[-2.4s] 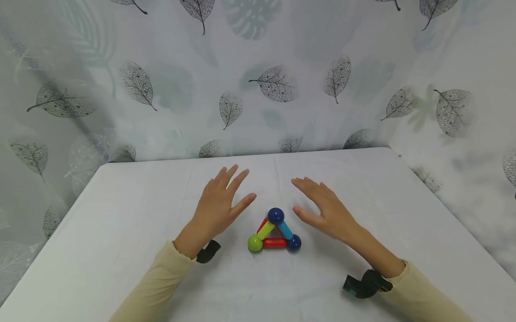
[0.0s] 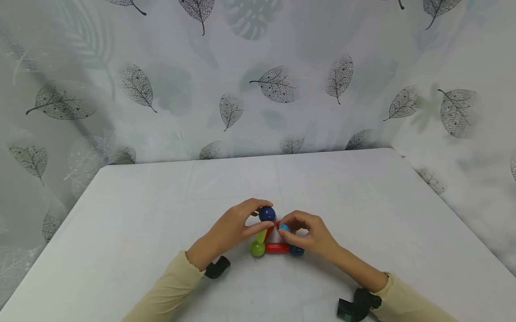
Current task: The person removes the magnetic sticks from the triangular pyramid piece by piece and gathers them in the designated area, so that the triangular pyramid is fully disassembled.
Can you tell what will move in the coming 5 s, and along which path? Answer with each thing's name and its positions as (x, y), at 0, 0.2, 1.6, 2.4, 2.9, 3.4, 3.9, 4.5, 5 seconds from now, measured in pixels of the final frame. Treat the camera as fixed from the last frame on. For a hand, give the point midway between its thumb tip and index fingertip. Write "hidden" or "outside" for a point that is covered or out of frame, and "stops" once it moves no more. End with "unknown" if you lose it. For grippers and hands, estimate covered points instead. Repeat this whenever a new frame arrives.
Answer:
light blue magnetic stick: (286, 232) (286, 232) (287, 232) (289, 234) (295, 233) (312, 235) stops
navy magnetic ball: (267, 215) (256, 210) (241, 221) stops
lime green magnetic stick: (261, 235) (257, 232) (251, 237) hidden hidden hidden hidden hidden hidden
light blue magnetic stick: hidden (269, 215) (258, 219) stops
left hand: (273, 217) (263, 213) (257, 224) (278, 243) (275, 246) stops
right hand: (283, 232) (283, 231) (284, 231) (292, 242) (297, 242) (306, 244) stops

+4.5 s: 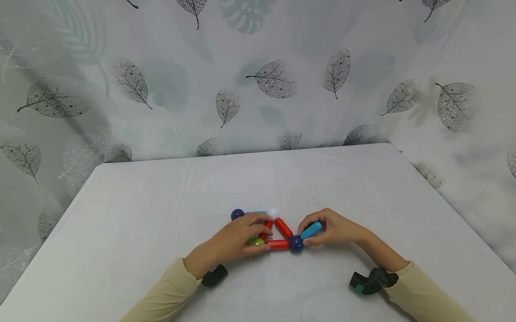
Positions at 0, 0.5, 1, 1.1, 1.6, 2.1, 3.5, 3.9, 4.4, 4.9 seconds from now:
light blue magnetic stick: (311, 231) (311, 231) (313, 228) (315, 225) (314, 212) (313, 196) (296, 168) stops
right hand: (305, 240) (305, 241) (306, 238) (307, 234) (308, 216) (306, 198) (294, 169) (292, 168) (293, 168) (297, 165)

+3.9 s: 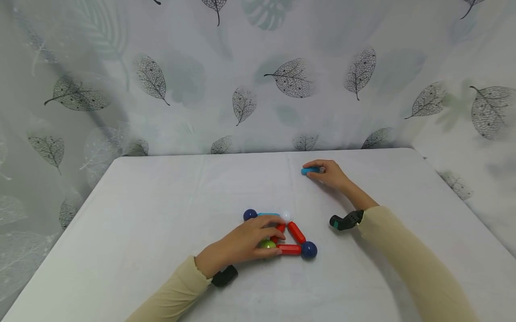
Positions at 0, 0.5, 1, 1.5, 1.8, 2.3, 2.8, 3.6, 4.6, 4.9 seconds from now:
left hand: (284, 248) (284, 248) (284, 248) (285, 249) (285, 248) (287, 248) (290, 248) (298, 253) (299, 257) (299, 245)
right hand: (308, 170) (309, 170) (313, 167) (310, 177) (308, 188) (307, 212) (309, 240) (302, 252) (304, 248) (307, 247)

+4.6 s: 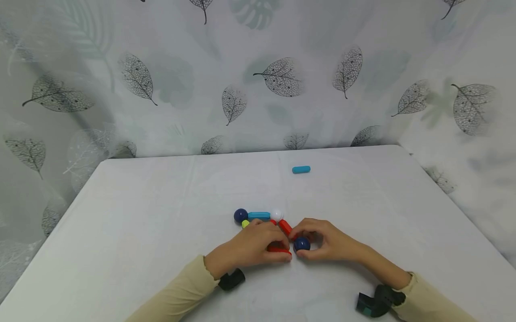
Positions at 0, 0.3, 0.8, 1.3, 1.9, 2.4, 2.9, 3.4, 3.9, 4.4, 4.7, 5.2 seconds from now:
navy magnetic ball: (302, 244) (302, 244) (303, 245) (304, 245) (312, 227) (322, 208) (327, 193) (331, 178) (332, 169) stops
left hand: (291, 255) (291, 243) (294, 236) (294, 236) (293, 237) (292, 237) (292, 237) (292, 237) (291, 237) (290, 236) (289, 233) (284, 224)
right hand: (296, 246) (298, 245) (299, 248) (302, 249) (311, 229) (321, 209) (327, 192) (331, 176) (331, 165) (331, 164) (332, 163) (335, 166)

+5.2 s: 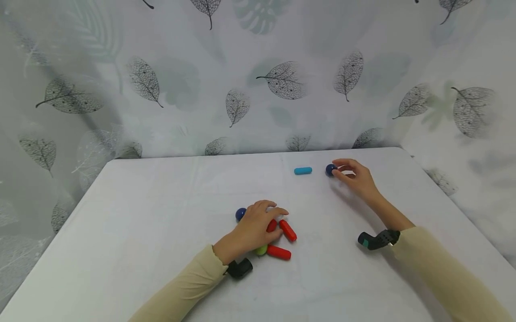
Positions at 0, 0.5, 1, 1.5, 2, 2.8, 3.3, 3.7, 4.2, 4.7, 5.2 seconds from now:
red magnetic stick: (288, 230) (288, 230) (288, 230) (288, 225) (291, 223) (297, 210) (303, 196) (305, 186) (305, 180) stops
red magnetic stick: (272, 226) (269, 226) (269, 225) (268, 225) (264, 239) (261, 239) hidden hidden hidden hidden (261, 232)
right hand: (336, 167) (319, 189) (298, 216) (289, 227) (292, 225) (299, 213) (304, 197) (307, 187) (306, 181) stops

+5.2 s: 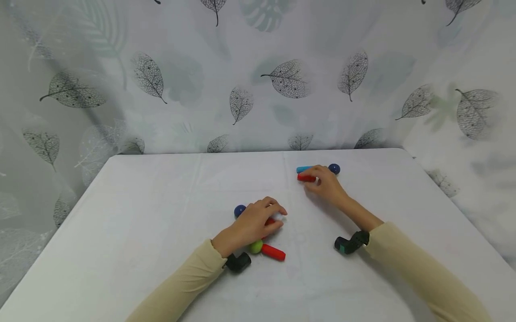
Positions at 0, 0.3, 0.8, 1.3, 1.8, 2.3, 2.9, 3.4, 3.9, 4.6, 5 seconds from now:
red magnetic stick: (273, 252) (273, 252) (273, 252) (273, 252) (285, 241) (291, 231) (292, 230) (294, 232) (297, 221) (308, 194) (308, 189)
lime green magnetic ball: (256, 246) (256, 246) (256, 246) (255, 245) (267, 238) (273, 232) stops
lime green magnetic stick: hidden hidden (249, 231) (249, 228) (256, 224) (262, 223) stops
light blue magnetic stick: hidden (263, 216) (263, 216) (258, 217) (259, 213) (264, 210) (270, 207) stops
red magnetic stick: (270, 223) (270, 223) (270, 223) (266, 232) (271, 224) (276, 215) stops
white magnetic ball: (277, 216) (277, 216) (277, 216) (276, 217) (276, 208) (277, 201) (279, 200) stops
left hand: (286, 221) (285, 221) (275, 220) (269, 236) (276, 228) (280, 230) (281, 236) stops
right hand: (306, 180) (303, 186) (297, 201) (295, 211) (293, 223) (290, 233) (292, 233) (295, 235) (296, 224) (309, 196) (309, 190)

